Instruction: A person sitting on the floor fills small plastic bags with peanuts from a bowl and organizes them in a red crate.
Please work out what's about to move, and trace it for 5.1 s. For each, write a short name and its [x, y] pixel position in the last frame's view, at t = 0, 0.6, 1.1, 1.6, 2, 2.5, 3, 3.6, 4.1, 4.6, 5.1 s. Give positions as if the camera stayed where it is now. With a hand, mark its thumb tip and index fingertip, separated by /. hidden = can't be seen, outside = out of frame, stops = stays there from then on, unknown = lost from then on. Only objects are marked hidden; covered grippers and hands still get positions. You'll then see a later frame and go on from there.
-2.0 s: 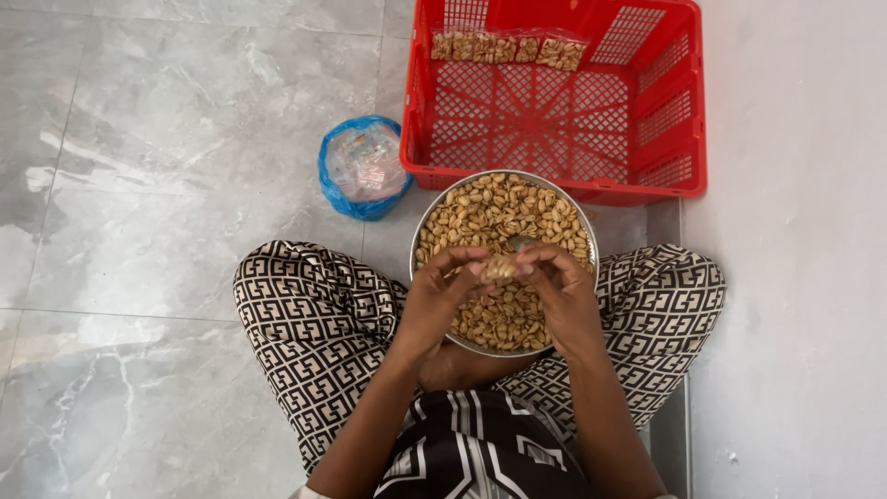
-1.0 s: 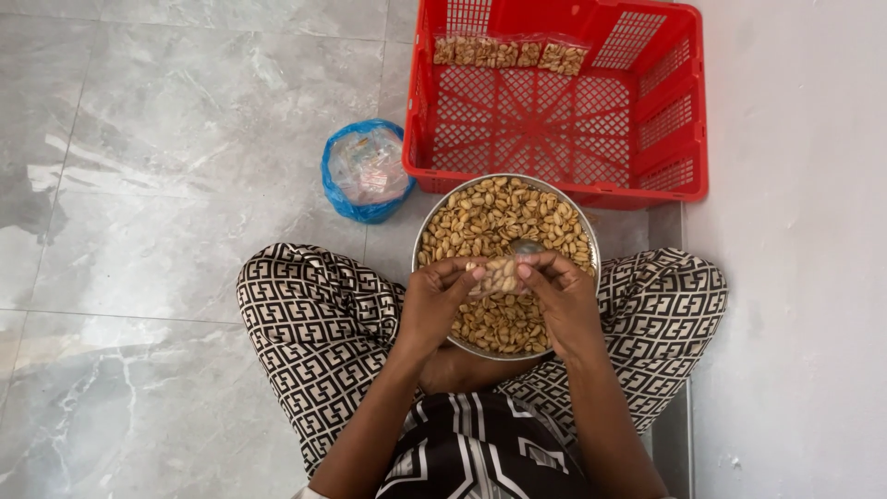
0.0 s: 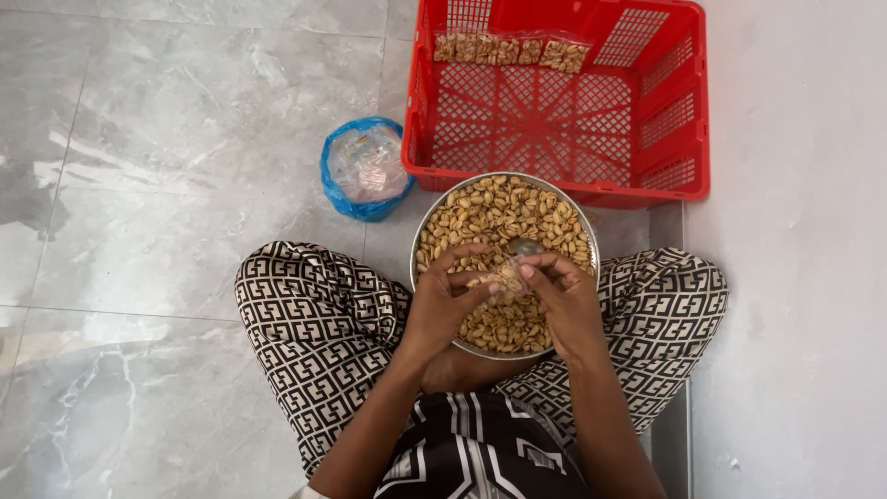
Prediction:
small clear bag of peanuts: [504, 280] [509, 278] [509, 254] [502, 253] [499, 255] [503, 261] [500, 259] [508, 265] [513, 268] [523, 283] [532, 284]
left hand: [500, 285]/[488, 244] [496, 286]/[496, 276] [504, 273]/[495, 251] [499, 268]/[491, 255] [497, 266]/[494, 258] [497, 266]/[494, 260] [498, 267]/[492, 254] [486, 246]/[491, 250] [488, 248]/[493, 260] [504, 256]/[504, 271] [511, 254]/[514, 272]
right hand: [524, 265]/[517, 264] [532, 259]/[527, 259] [511, 264]/[511, 247] [500, 271]/[497, 270] [507, 267]/[501, 275] [523, 258]/[507, 267] [518, 257]/[508, 264] [526, 260]/[514, 263] [534, 255]/[526, 295] [528, 270]/[507, 302] [511, 290]/[504, 318]

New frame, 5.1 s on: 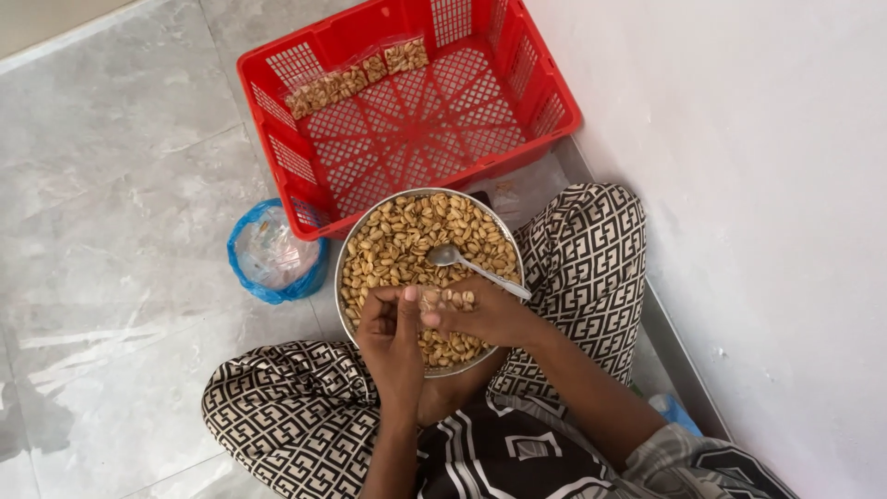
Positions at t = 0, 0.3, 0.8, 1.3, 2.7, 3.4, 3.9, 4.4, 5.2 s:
small clear bag of peanuts: [442, 301] [439, 303] [424, 304] [415, 296] [414, 296] [416, 305] [416, 303] [416, 304] [412, 291]
left hand: [407, 286]/[420, 299] [408, 286]/[418, 296] [389, 291]/[402, 300] [389, 290]/[390, 289] [392, 278]/[400, 282] [406, 291]/[403, 290] [390, 295]/[404, 288] [396, 295]/[403, 290] [387, 293]/[375, 272]
right hand: [426, 316]/[435, 342] [425, 310]/[441, 349] [439, 275]/[458, 328] [437, 300]/[416, 256] [400, 334]/[433, 346] [414, 282]/[419, 295] [427, 273]/[410, 293] [422, 274]/[418, 295] [416, 279]/[401, 276]

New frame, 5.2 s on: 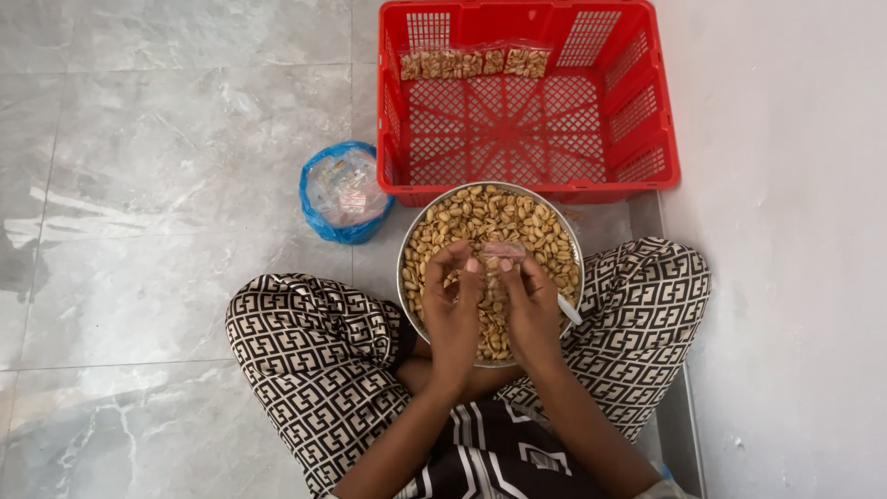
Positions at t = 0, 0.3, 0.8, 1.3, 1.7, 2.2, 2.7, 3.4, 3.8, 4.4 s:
small clear bag of peanuts: [496, 269] [494, 278] [495, 278] [490, 281] [478, 275] [586, 29] outside outside [526, 1] [462, 150]
left hand: [477, 262]/[469, 240] [488, 265]/[487, 267] [471, 262]/[489, 268] [478, 265]/[484, 270] [454, 258]/[465, 267] [263, 279]/[240, 265] [266, 291]/[246, 289] [257, 338]/[245, 343] [255, 349]/[240, 351] [243, 328]/[226, 328]
right hand: [504, 260]/[487, 254] [497, 260]/[488, 265] [525, 257]/[496, 265] [505, 255]/[493, 279] [495, 255]/[479, 271] [585, 114]/[579, 125] [574, 64]/[567, 61] [556, 42]/[549, 48] [551, 40]/[547, 42] [546, 97]/[544, 79]

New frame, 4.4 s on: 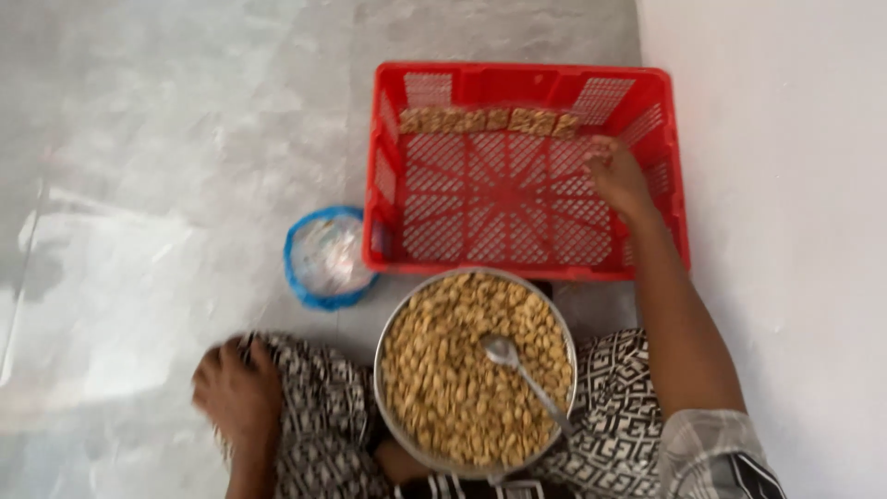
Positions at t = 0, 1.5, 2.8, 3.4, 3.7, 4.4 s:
small clear zip bag: hidden [395, 280] [503, 319] [481, 333] [492, 322] [443, 340]
left hand: [256, 346]/[240, 342] [383, 288]/[388, 281] [364, 272]/[358, 248] [457, 329]/[462, 319] [452, 340]/[448, 331] [450, 354]/[447, 359]
right hand: [592, 160]/[592, 142] [545, 324]/[522, 314] [526, 324]/[520, 327] [518, 334]/[508, 339] [503, 340]/[504, 337] [463, 366]/[460, 348]

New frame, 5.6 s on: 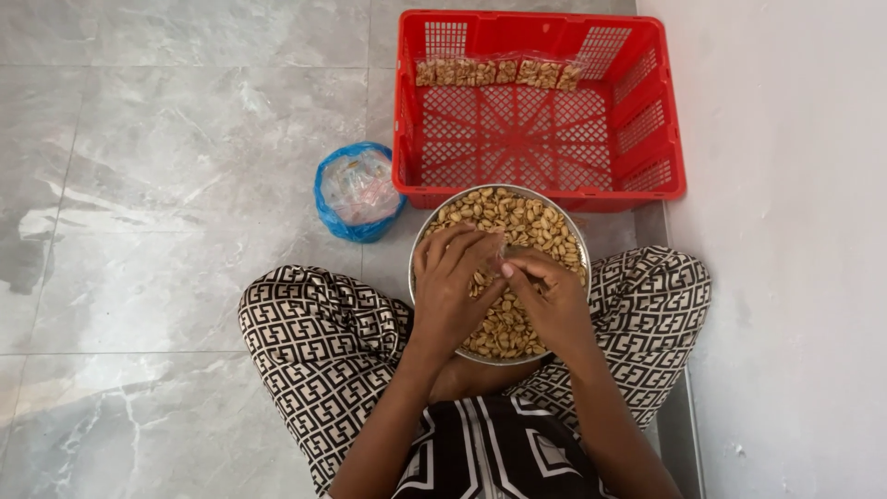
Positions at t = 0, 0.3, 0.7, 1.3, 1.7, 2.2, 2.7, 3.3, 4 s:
small clear zip bag: [495, 256] [497, 262] [479, 264] [474, 264] [473, 264] [479, 266] [485, 267] [485, 268] [479, 265]
metal spoon: hidden hidden [542, 269] [575, 250] [600, 258] [549, 263] [590, 246] [567, 248] [571, 242]
left hand: [508, 274]/[502, 235] [513, 276]/[508, 242] [506, 280]/[487, 239] [497, 283]/[474, 239] [494, 283]/[473, 239] [500, 283]/[479, 239] [505, 286]/[486, 244] [506, 286]/[484, 248] [500, 278]/[479, 231]
right hand: [507, 262]/[491, 262] [500, 272]/[487, 278] [557, 284]/[557, 276] [593, 257]/[600, 251] [635, 238]/[618, 244] [572, 248]/[553, 254] [645, 244]/[619, 238] [616, 259]/[592, 253] [608, 245]/[589, 241]

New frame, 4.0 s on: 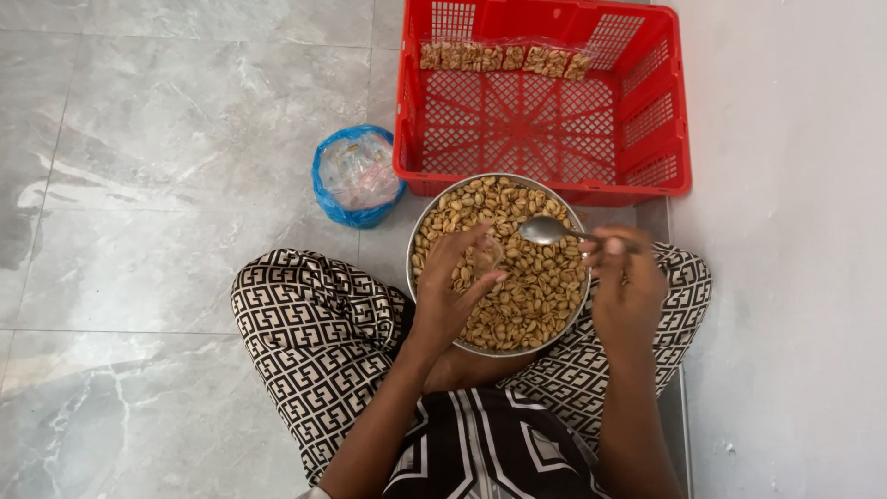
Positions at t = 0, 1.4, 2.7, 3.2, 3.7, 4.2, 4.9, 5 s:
small clear zip bag: [485, 256] [490, 261] [505, 279] [496, 271] [467, 258] [479, 265] [496, 269] [503, 271]
metal spoon: [581, 237] [577, 235] [547, 243] [631, 206] [536, 241] [551, 245] [570, 238] [599, 224]
left hand: [506, 271]/[487, 221] [506, 272]/[495, 230] [495, 249]/[530, 251] [481, 240]/[517, 238] [442, 228]/[481, 222] [462, 239]/[492, 232] [477, 239]/[516, 243] [482, 244]/[523, 247]
right hand: [619, 241]/[599, 237] [634, 256]/[617, 244] [520, 262]/[521, 244] [610, 209]/[600, 203] [538, 254]/[541, 252] [561, 247]/[554, 242] [576, 248]/[567, 237] [601, 237]/[593, 228]

